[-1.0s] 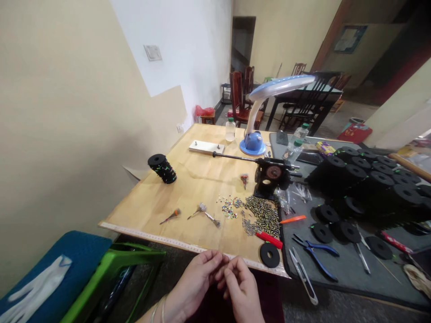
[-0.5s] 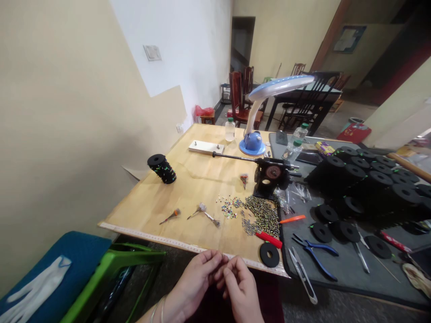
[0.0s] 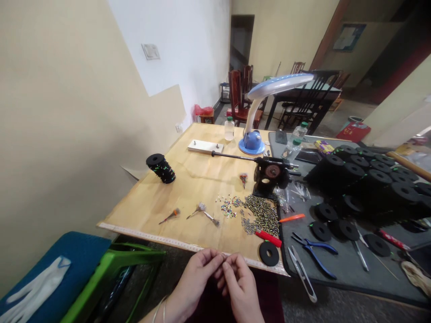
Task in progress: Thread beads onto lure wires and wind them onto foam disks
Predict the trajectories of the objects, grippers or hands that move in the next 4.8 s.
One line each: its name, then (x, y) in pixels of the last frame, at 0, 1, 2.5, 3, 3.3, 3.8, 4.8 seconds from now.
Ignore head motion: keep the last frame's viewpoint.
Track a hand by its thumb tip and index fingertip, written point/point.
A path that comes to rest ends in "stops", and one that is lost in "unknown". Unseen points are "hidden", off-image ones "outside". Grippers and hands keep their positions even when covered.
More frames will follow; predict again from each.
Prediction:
grey bead bundle on wires with white stem: (213, 219) (213, 219) (213, 219) (213, 219) (215, 221) (216, 232) (221, 261)
left hand: (226, 255)/(222, 265) (217, 247)/(215, 257) (197, 256)/(196, 270) (203, 261)/(203, 274) (206, 228)/(214, 225) (219, 234)/(216, 236) (225, 266)/(216, 269)
right hand: (225, 261)/(224, 270) (221, 263)/(220, 273) (231, 262)/(229, 245) (206, 273)/(207, 285) (225, 259)/(227, 269) (238, 256)/(238, 264) (223, 259)/(224, 269)

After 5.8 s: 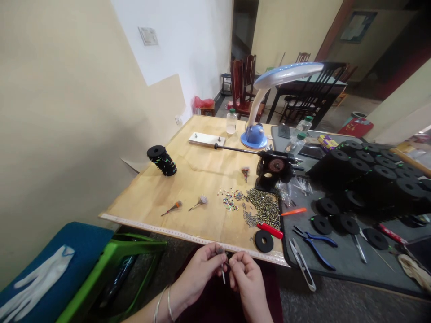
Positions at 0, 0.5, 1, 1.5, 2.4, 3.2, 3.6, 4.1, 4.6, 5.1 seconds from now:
grey bead bundle on wires with white stem: (222, 261) (221, 261) (221, 260) (222, 256) (218, 265) (221, 261) (218, 254) (204, 248) (209, 259) (209, 258)
left hand: (230, 257)/(225, 258) (228, 257)/(222, 260) (228, 258)/(222, 260) (225, 259)/(223, 261) (231, 274)/(227, 265) (230, 263)/(228, 268) (229, 257)/(230, 255) (216, 243)/(217, 244) (230, 255)/(228, 259) (227, 258)/(229, 253)

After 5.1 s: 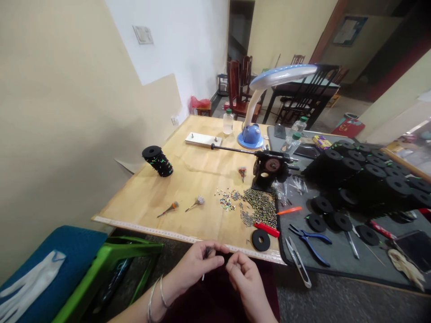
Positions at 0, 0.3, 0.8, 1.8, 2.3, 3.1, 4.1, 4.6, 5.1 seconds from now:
grey bead bundle on wires with white stem: (206, 258) (204, 250) (204, 236) (203, 214) stops
orange bead bundle on wires: (171, 207) (171, 207) (171, 207) (173, 207) (182, 235) (210, 252) (209, 254) (206, 252) (205, 253)
left hand: (224, 258)/(226, 253) (224, 251)/(220, 257) (221, 251)/(220, 261) (169, 210)/(175, 201) (190, 235)/(191, 235) (220, 258)/(218, 255) (220, 258)/(218, 256) (217, 255)/(214, 259) (216, 255)/(213, 257)
right hand: (227, 263)/(231, 271) (226, 261)/(227, 270) (218, 254)/(216, 252) (227, 252)/(229, 260) (221, 252)/(222, 260) (221, 247)/(220, 257) (222, 248)/(222, 258) (223, 252)/(223, 263) (220, 255)/(221, 270)

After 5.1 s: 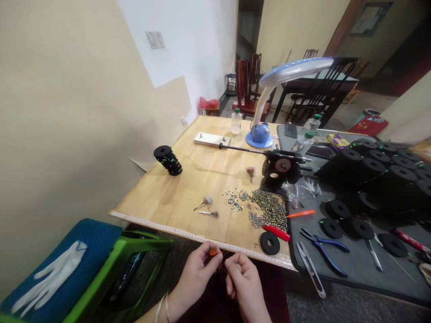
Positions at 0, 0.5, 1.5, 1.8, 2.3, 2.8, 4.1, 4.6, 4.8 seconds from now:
orange bead bundle on wires: (213, 253) (213, 252) (218, 258) (219, 258) (216, 260) (215, 260) (199, 252) (202, 247) (202, 250)
left hand: (224, 255)/(220, 258) (224, 253)/(221, 257) (226, 259)/(226, 265) (227, 260)/(227, 266) (227, 267)/(225, 264) (224, 265)/(225, 269) (213, 258)/(215, 257) (220, 248)/(215, 253) (220, 250)/(216, 260)
right hand: (228, 256)/(228, 271) (229, 256)/(229, 270) (230, 252)/(228, 259) (232, 250)/(230, 258) (236, 250)/(234, 259) (234, 252)/(234, 261) (231, 262)/(233, 271) (231, 262)/(227, 269) (239, 252)/(234, 243)

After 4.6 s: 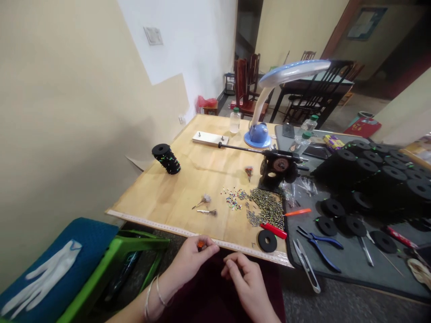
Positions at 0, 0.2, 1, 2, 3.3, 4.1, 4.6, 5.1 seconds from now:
grey bead bundle on wires with white stem: (209, 213) (209, 213) (209, 213) (216, 216) (225, 255) (227, 258) (224, 260) (219, 268)
orange bead bundle on wires: (201, 245) (201, 248) (180, 217) (179, 212) stops
left hand: (219, 245)/(214, 250) (218, 248)/(215, 257) (187, 218)/(187, 211) (206, 223)/(217, 215) (231, 256)/(222, 258) (233, 258)/(224, 261) (232, 258)/(226, 261) (225, 263)/(221, 266)
right hand: (229, 259)/(225, 266) (237, 249)/(232, 241) (225, 249)/(227, 260) (235, 246)/(234, 254) (231, 251)/(231, 261) (232, 251)/(233, 261) (233, 255)/(232, 266) (224, 268)/(227, 282)

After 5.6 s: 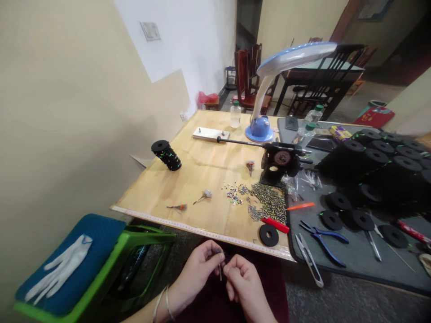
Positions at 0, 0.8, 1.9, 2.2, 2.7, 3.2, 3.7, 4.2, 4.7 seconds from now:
grey bead bundle on wires with white stem: (220, 261) (222, 259) (221, 260) (221, 258) (218, 258) (214, 249) (213, 253) (211, 248) (214, 247)
left hand: (226, 255)/(221, 259) (224, 258)/(223, 260) (224, 265)/(224, 263) (227, 261)/(226, 264) (229, 260)/(229, 265) (224, 247)/(226, 251) (223, 259)/(227, 252) (227, 248)/(223, 256) (224, 254)/(226, 247)
right hand: (223, 263)/(228, 275) (226, 255)/(229, 262) (234, 250)/(234, 258) (235, 249)/(235, 257) (233, 249)/(234, 258) (229, 263)/(234, 270) (234, 254)/(237, 263) (236, 254)/(233, 249) (228, 250)/(231, 259)

